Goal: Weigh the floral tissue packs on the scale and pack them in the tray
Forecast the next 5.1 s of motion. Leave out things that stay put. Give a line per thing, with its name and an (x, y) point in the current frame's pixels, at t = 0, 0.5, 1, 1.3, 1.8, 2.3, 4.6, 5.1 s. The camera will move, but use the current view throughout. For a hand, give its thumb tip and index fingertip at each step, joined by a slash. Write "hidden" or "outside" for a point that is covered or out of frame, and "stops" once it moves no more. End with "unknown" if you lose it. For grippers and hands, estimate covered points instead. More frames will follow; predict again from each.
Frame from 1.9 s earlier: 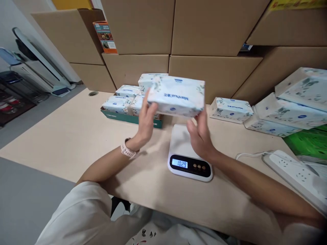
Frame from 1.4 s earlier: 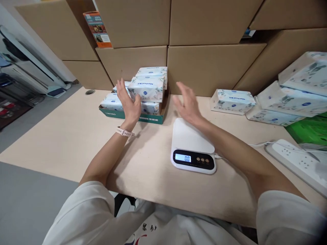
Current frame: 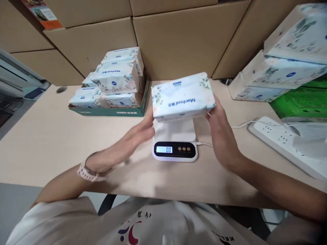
floral tissue pack: (183, 97) (80, 71) stops
left hand: (156, 129)/(163, 106) (142, 129)/(142, 109) (144, 139)/(146, 117) (142, 140)/(147, 118) (140, 142)/(147, 120) (140, 144)/(148, 121) unknown
right hand: (207, 115)/(208, 91) (216, 134)/(213, 113) (222, 140)/(212, 117) (222, 141)/(211, 118) (220, 143)/(211, 119) (216, 147)/(213, 118) unknown

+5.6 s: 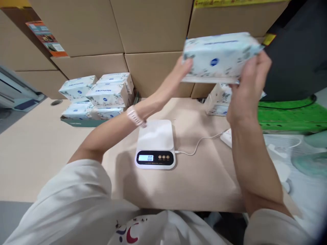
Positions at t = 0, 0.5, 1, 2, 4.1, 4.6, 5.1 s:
floral tissue pack: (221, 59) (156, 128) stops
right hand: (248, 65)/(246, 52) (174, 137)/(175, 130) (189, 145)/(186, 129) (186, 149)/(183, 129) unknown

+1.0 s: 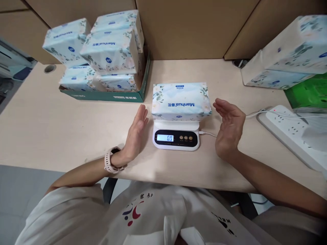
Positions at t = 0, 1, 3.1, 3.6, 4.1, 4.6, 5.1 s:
floral tissue pack: (181, 101) (181, 101) (181, 101) (181, 101) (181, 101) (154, 98) (39, 63)
left hand: (139, 121)/(143, 103) (141, 128)/(145, 105) (143, 126)/(147, 105) (143, 129)/(146, 105) (140, 121)/(142, 102) (114, 105)/(121, 82) outside/(4, 58)
right hand: (228, 127)/(224, 105) (222, 131)/(219, 104) unknown

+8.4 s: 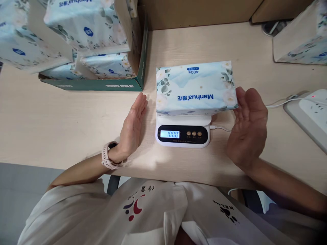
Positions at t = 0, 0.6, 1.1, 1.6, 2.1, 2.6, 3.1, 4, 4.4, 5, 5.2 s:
floral tissue pack: (196, 88) (196, 88) (196, 88) (196, 88) (195, 90) hidden outside stops
floral tissue pack: (302, 37) (302, 37) (302, 37) (302, 37) (302, 37) (302, 37) (302, 37) (238, 36) (201, 81) (188, 94) (188, 94)
left hand: (130, 107)/(146, 93) (130, 105)/(147, 93) (130, 106)/(147, 93) (133, 114)/(146, 93) (159, 105)/(155, 67) unknown
right hand: (256, 122)/(250, 92) (276, 136)/(260, 93) (270, 135)/(248, 95) (262, 133)/(249, 95) (220, 122)/(238, 81) unknown

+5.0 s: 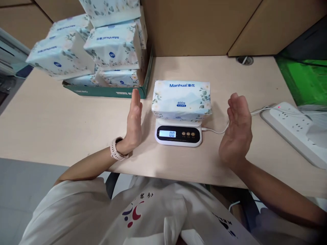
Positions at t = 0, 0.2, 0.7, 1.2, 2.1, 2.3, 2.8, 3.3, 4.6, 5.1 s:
floral tissue pack: (113, 46) (113, 46) (113, 46) (113, 46) (113, 46) (113, 46) (113, 46) (113, 46) (113, 46) (122, 51)
floral tissue pack: (181, 99) (181, 99) (181, 99) (181, 99) (181, 99) (181, 99) (181, 99) (186, 91) (49, 30) (49, 30)
left hand: (132, 106)/(137, 85) (138, 111)/(144, 92) (140, 111)/(148, 97) (140, 112)/(149, 97) (140, 112)/(151, 100) (141, 112)/(151, 101) (142, 110)/(151, 99) unknown
right hand: (239, 124)/(242, 97) (238, 124)/(234, 97) (233, 123)/(231, 99) (229, 123)/(227, 99) (228, 126)/(221, 104) (228, 126)/(221, 103) (227, 125)/(221, 102) (200, 117)/(214, 81) (142, 15)/(141, 22) unknown

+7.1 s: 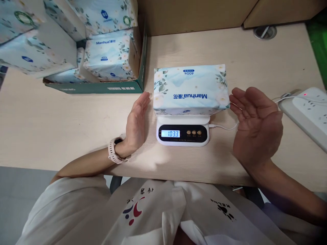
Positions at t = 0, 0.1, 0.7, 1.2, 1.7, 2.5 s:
right hand: (281, 109)/(247, 92) (281, 110)/(245, 93) (279, 110)/(240, 98) (258, 113)/(240, 98) (257, 112)/(236, 101) (254, 113)/(236, 103)

